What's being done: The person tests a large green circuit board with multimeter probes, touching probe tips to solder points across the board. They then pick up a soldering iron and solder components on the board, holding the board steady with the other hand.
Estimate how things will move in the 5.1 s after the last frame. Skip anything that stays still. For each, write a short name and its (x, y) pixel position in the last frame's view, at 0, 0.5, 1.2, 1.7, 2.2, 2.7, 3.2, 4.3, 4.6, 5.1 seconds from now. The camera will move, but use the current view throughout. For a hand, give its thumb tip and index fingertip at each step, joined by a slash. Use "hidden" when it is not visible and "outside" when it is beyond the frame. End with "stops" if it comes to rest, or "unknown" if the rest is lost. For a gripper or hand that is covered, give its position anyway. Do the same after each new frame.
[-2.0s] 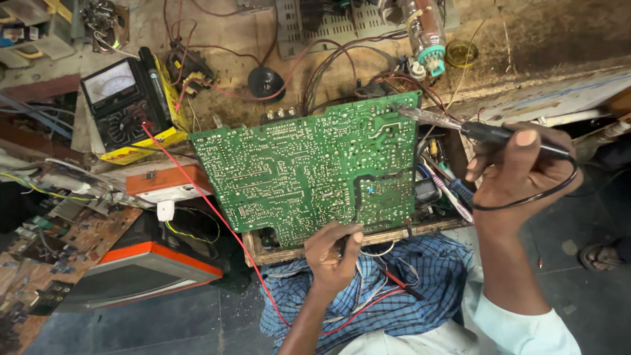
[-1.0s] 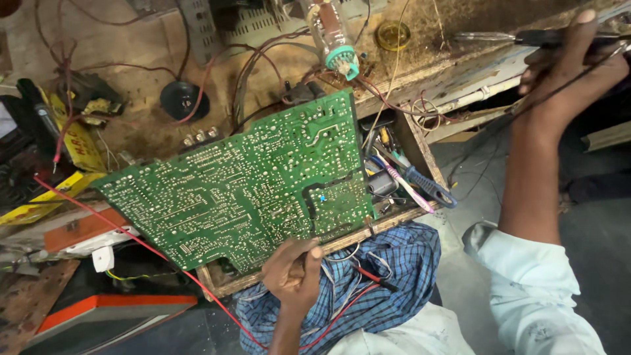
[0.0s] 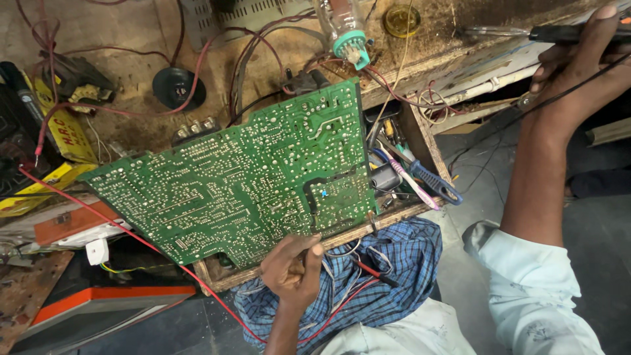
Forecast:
black-handled soldering iron: (545, 34) (543, 27) (538, 27) (524, 56) (437, 100) (431, 106) (424, 130) (406, 160) (400, 164) (403, 160)
left hand: (317, 243)/(314, 235) (318, 243)/(315, 235) (319, 242)/(317, 235) (331, 235)/(329, 227) (333, 225)/(331, 219) stops
right hand: (603, 23)/(567, 53) (602, 23)/(564, 54) (595, 20)/(564, 44) (561, 60)/(547, 76) (485, 72)/(476, 96) (478, 88)/(463, 105) (470, 128)/(450, 139) (439, 180)/(439, 163) (423, 195)/(430, 170) (430, 191)/(431, 166)

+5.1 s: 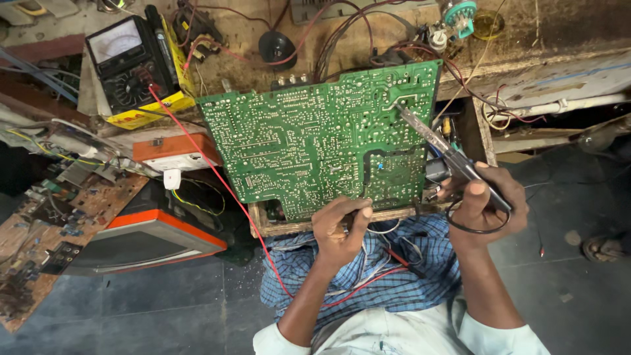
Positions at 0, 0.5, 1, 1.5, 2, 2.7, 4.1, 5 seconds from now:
black-handled soldering iron: (455, 157) (453, 156) (452, 158) (452, 160) (580, 133) (604, 64) (605, 62) (584, 59)
left hand: (367, 208)/(367, 201) (367, 208)/(366, 200) (365, 208)/(366, 201) (363, 210)/(362, 202) (356, 213)/(356, 206) (353, 218)/(352, 211) (357, 220)/(356, 212) (366, 216)/(366, 208)
right hand: (476, 188)/(481, 169) (477, 187)/(480, 170) (479, 187)/(480, 171) (475, 187)/(478, 170) (628, 162)/(611, 152) outside outside outside/(629, 67)

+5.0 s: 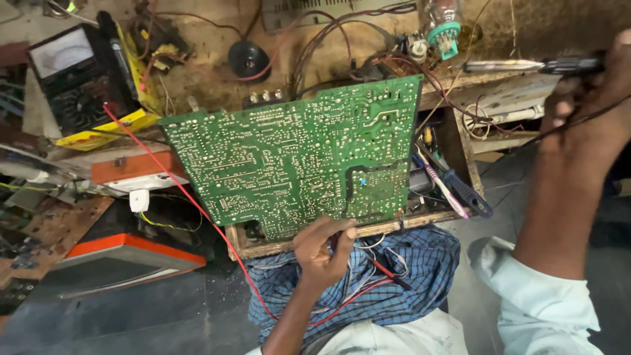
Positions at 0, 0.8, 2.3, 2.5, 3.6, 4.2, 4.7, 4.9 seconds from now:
black-handled soldering iron: (557, 66) (504, 66) (499, 88) (492, 103) (463, 137) (468, 127) (449, 122) (470, 123)
left hand: (351, 229)/(351, 221) (359, 220)/(357, 213) (359, 222)/(357, 215) (357, 221)/(357, 215) (351, 222)/(351, 215) (349, 224)/(348, 215) (339, 225)/(339, 219) (336, 226)/(335, 219)
right hand: (622, 50)/(598, 74) (560, 38)/(550, 59) (563, 79)/(560, 93) (552, 93)/(529, 115) (501, 156)/(490, 145) (514, 139)/(498, 134) (497, 123)/(477, 124) (530, 123)/(503, 128)

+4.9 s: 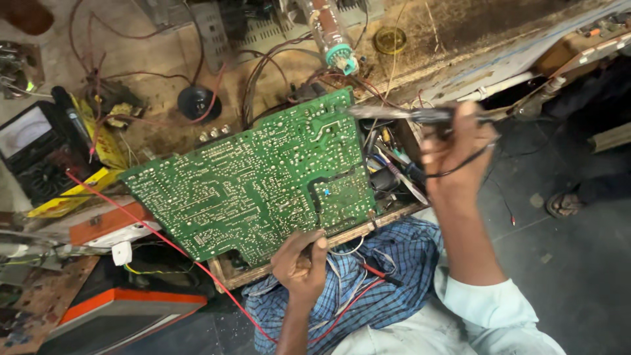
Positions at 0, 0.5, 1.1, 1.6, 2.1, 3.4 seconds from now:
black-handled soldering iron: (422, 115) (528, 72) (524, 70) (519, 65) (514, 65) (548, 56)
right hand: (473, 105)/(452, 114) (585, 62)/(557, 80) (576, 60)/(547, 67) (572, 56)/(541, 76) (565, 53)/(535, 75) (607, 49)/(572, 60)

